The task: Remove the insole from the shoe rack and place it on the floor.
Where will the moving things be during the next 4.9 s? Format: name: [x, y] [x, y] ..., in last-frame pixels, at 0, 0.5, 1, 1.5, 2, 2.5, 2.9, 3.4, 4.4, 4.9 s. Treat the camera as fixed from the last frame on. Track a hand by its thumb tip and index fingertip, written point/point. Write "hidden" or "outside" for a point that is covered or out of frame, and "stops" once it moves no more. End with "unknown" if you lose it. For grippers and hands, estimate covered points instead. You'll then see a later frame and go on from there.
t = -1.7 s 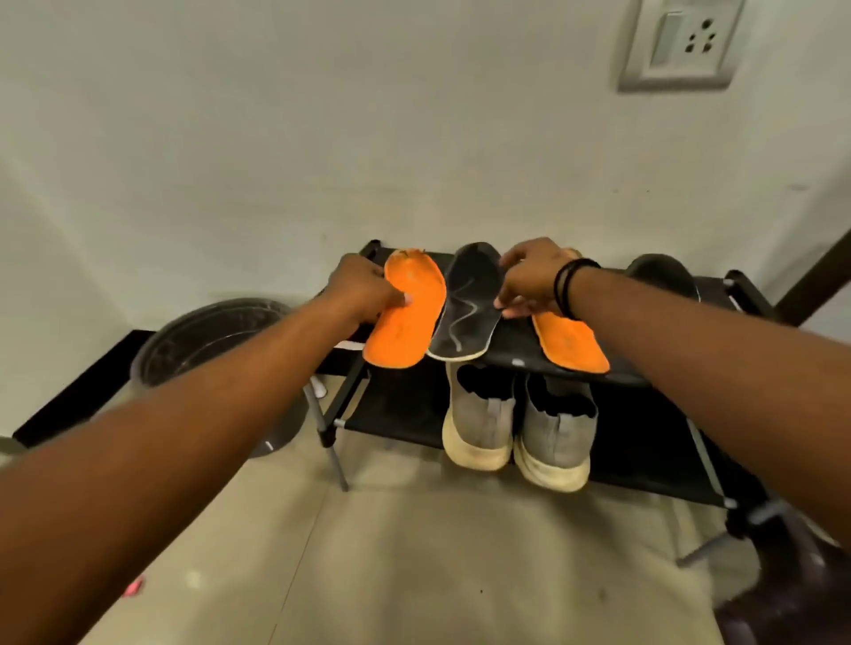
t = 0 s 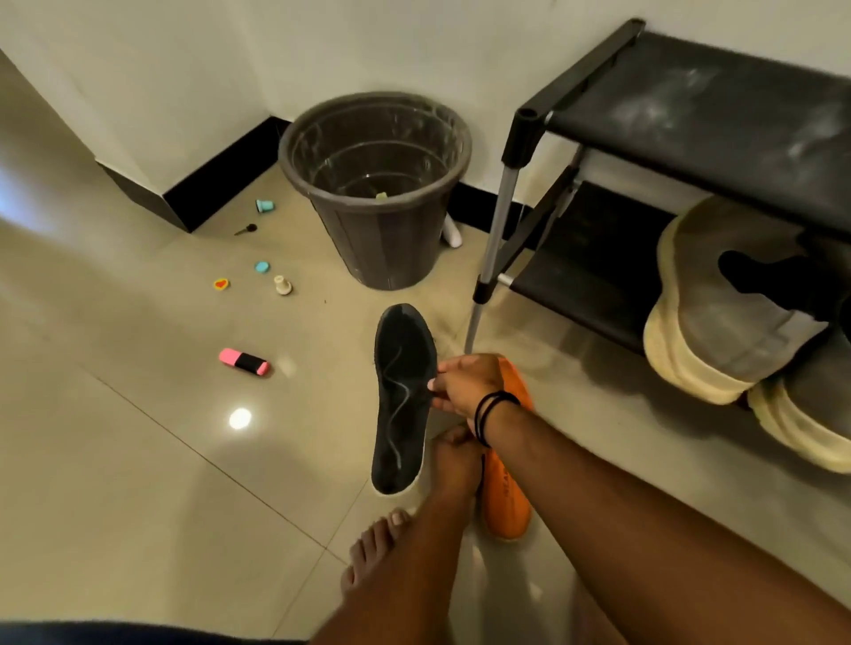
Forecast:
orange insole: outside outside outside outside outside outside [840, 64] [299, 201] [477, 443] [500, 396]
black insole with wavy line: outside outside outside outside outside outside outside [409, 311] [328, 385] [328, 385]
right hand: [431, 386]/[434, 370] [480, 371]/[470, 364] [516, 393]/[519, 396] [662, 309]/[662, 300] outside outside outside [429, 332]/[421, 304] [484, 452]/[490, 456] [510, 414]/[507, 415]

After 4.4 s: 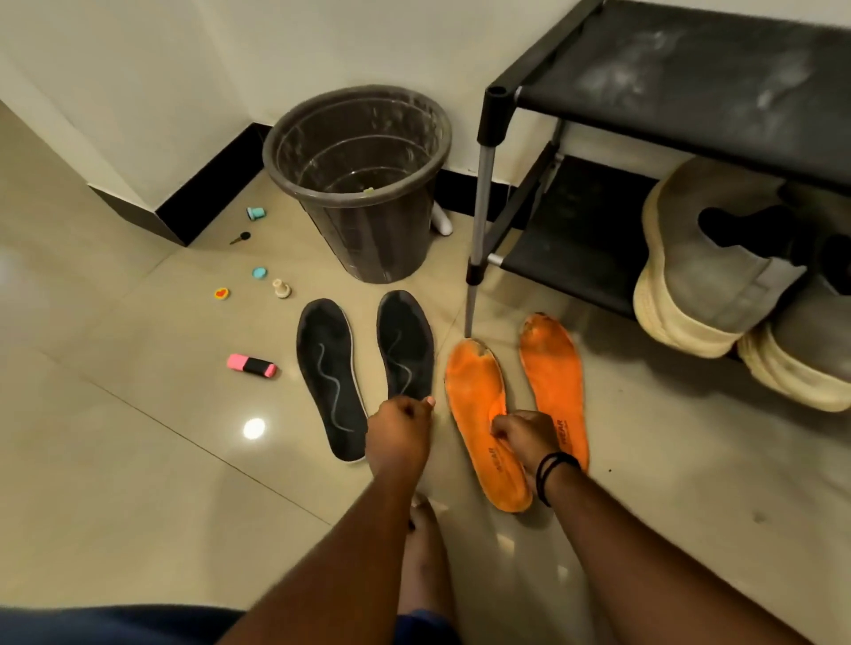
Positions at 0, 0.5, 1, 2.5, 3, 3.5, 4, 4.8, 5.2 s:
orange insole: [484, 423] [502, 376] [502, 382] [516, 385] stops
grey sneaker with cream sole: [711, 259] [711, 259] [711, 259] [744, 250] [729, 309] [775, 592] [819, 586] [709, 398] [707, 400]
grey sneaker with cream sole: [804, 319] [804, 319] [804, 319] [838, 286] [814, 332] outside outside [780, 440] [778, 440]
left hand: [433, 394]/[434, 412] [496, 409]/[485, 383] [505, 416]/[488, 390] [796, 328]/[778, 247] [735, 351]/[731, 326] outside outside [718, 443]/[730, 429] [716, 456]/[726, 420]
right hand: [491, 430]/[496, 433] [513, 392]/[510, 393] [530, 386]/[534, 375] [839, 377]/outside outside outside outside [822, 500]/[841, 463] [782, 488]/[831, 469]

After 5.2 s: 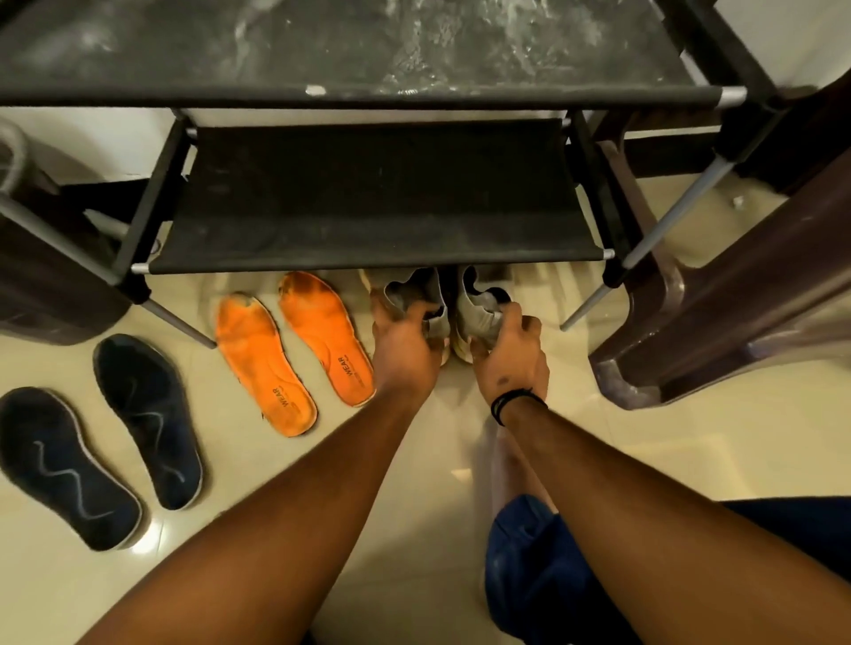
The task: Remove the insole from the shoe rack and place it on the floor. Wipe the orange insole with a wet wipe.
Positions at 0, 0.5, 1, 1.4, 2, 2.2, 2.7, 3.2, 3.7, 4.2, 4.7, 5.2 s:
orange insole: [263, 363] [263, 363] [263, 363] [263, 363] [263, 363] [263, 363] [263, 363] [254, 366] [267, 385] [177, 350] outside [234, 39]
grey sneaker with cream sole: [412, 303] [435, 308] [435, 308] [429, 306] [427, 320] stops
grey sneaker with cream sole: [481, 306] [498, 308] [499, 304] [500, 313] stops
left hand: [438, 344]/[433, 312] [441, 350]/[443, 329] [450, 340]/[413, 291] [426, 355]/[402, 313] [333, 268]/[340, 274] [285, 248]/[284, 268] [84, 439]/[96, 451] [234, 385]/[221, 389] [245, 382]/[233, 399] [91, 374]/[109, 380] outside/[114, 30] outside/[153, 17]
right hand: [479, 344]/[501, 313] [492, 351]/[515, 325] [484, 344]/[501, 310] [440, 349]/[441, 332] [348, 255]/[337, 247] [296, 255]/[295, 234] [117, 426]/[136, 398] [252, 373]/[272, 344] [265, 372]/[281, 367] [168, 318]/[181, 299] outside [258, 40]/[271, 27]

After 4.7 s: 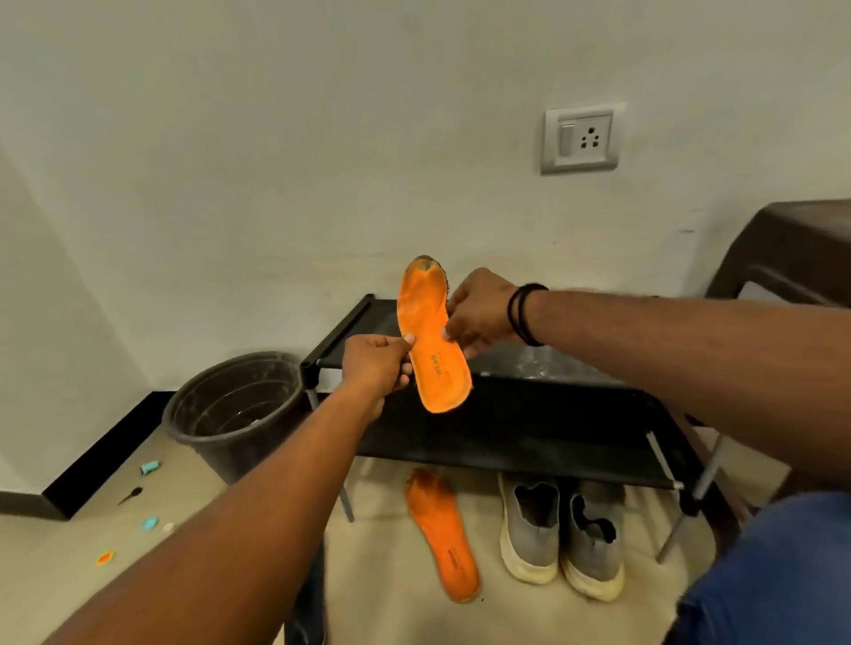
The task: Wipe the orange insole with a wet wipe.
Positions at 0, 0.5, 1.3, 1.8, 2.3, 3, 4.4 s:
orange insole: [432, 335] [440, 344] [445, 322] [445, 322] [445, 322] hidden [440, 352]
white wet wipe: hidden hidden hidden hidden outside outside [458, 334]
left hand: [407, 338]/[412, 352] [415, 332]/[415, 339] [649, 219]/[680, 212] outside outside outside [438, 329]/[424, 292]
right hand: [448, 339]/[450, 327] [457, 350]/[462, 343] [678, 225]/[688, 233] outside outside outside [447, 348]/[452, 343]

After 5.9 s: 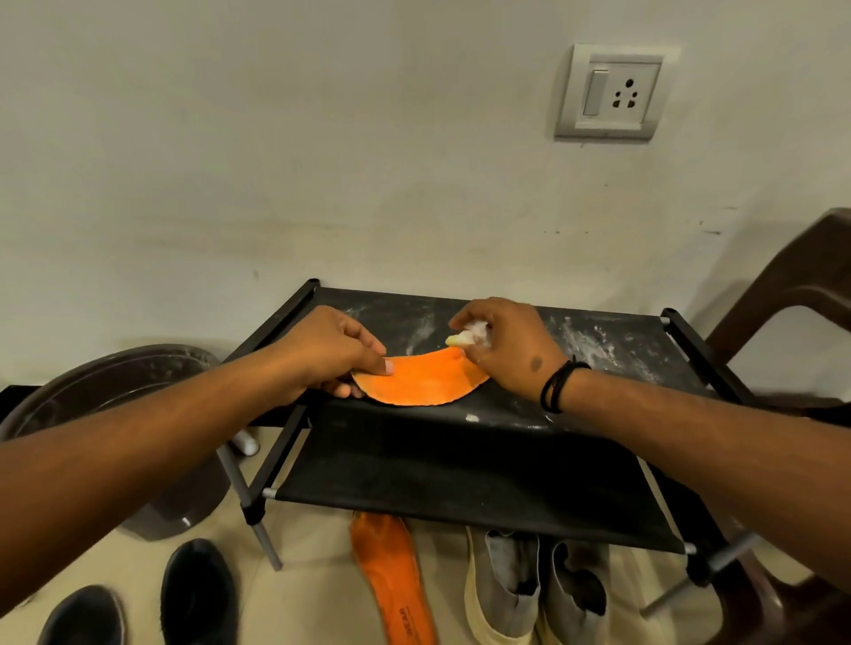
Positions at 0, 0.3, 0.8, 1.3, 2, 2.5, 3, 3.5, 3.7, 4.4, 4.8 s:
white wet wipe: [469, 334] [474, 321] [460, 297] [481, 286] [488, 333] [481, 312] [473, 350] [470, 360] [461, 360] [472, 349] [475, 347]
left hand: [387, 373]/[379, 365] [413, 316]/[419, 307] [422, 288]/[425, 296] [447, 259]/[464, 274] [464, 301]/[456, 293] [456, 307]/[445, 302] [464, 326]/[449, 298] [456, 301]/[449, 318] [446, 292]/[433, 315] [457, 299]/[464, 309] [448, 282]/[449, 277]
right hand: [465, 343]/[455, 326] [461, 331]/[465, 319] [479, 302]/[495, 307] [479, 310]/[480, 303] [474, 324]/[470, 324] [487, 316]/[489, 312] [472, 323]/[476, 317] [469, 330]/[465, 324] [460, 325]/[456, 313] [484, 313]/[467, 307] [472, 325]/[462, 321]

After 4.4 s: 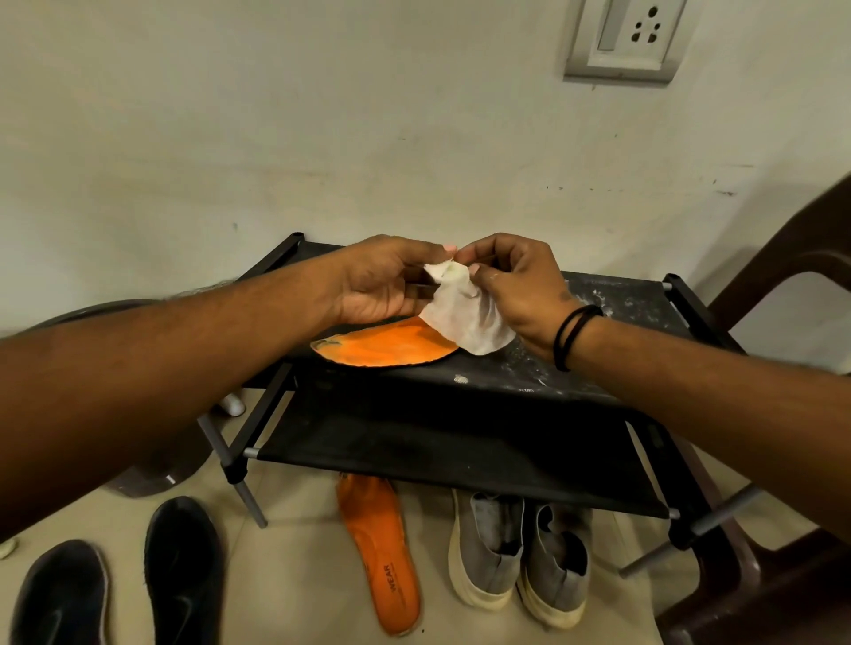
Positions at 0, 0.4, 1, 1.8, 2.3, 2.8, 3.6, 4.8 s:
white wet wipe: [464, 309] [467, 307] [457, 289] [447, 301] [486, 293] [467, 321] [473, 307] [453, 302]
left hand: [450, 253]/[457, 265] [441, 235]/[442, 230] [460, 273]/[459, 273] [461, 251]/[451, 268] [438, 265]/[438, 259] [405, 260]/[439, 263] [466, 256]/[465, 270] [450, 245]/[452, 261]
right hand: [478, 270]/[460, 262] [464, 283]/[454, 279] [483, 267]/[482, 263] [462, 276]/[468, 267] [493, 280]/[484, 274] [460, 285]/[446, 292] [475, 255]/[478, 255] [465, 267]/[461, 273]

